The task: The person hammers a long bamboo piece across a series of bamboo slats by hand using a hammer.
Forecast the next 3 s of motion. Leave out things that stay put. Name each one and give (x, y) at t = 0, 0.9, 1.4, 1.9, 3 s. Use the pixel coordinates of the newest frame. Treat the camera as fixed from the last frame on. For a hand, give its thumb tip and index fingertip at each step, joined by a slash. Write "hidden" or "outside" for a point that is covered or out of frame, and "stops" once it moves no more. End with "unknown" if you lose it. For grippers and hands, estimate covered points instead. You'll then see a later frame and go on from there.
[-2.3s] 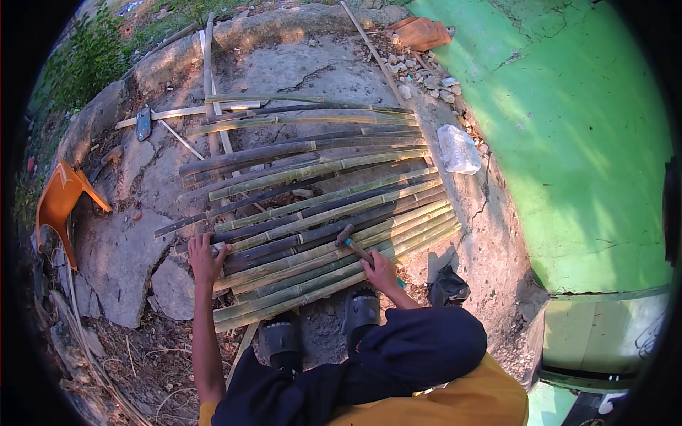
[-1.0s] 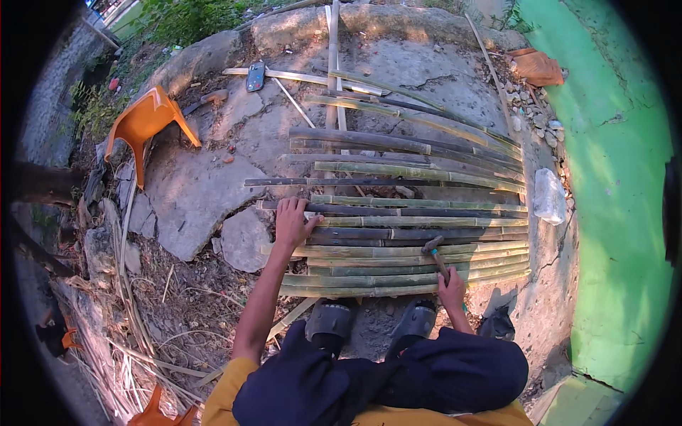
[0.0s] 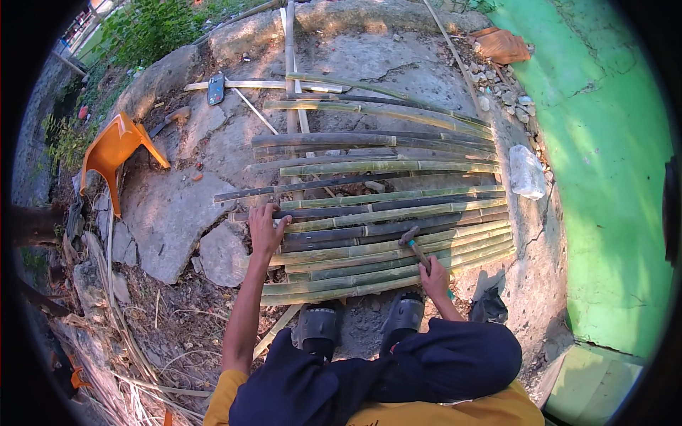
hammer with teal-trimmed handle: (416, 248) (404, 222) (412, 228) (412, 228) (432, 317)
right hand: (421, 261)/(427, 259) (409, 238)/(412, 238) (416, 241)/(418, 241) (417, 240)/(418, 244) (434, 329)/(437, 327)

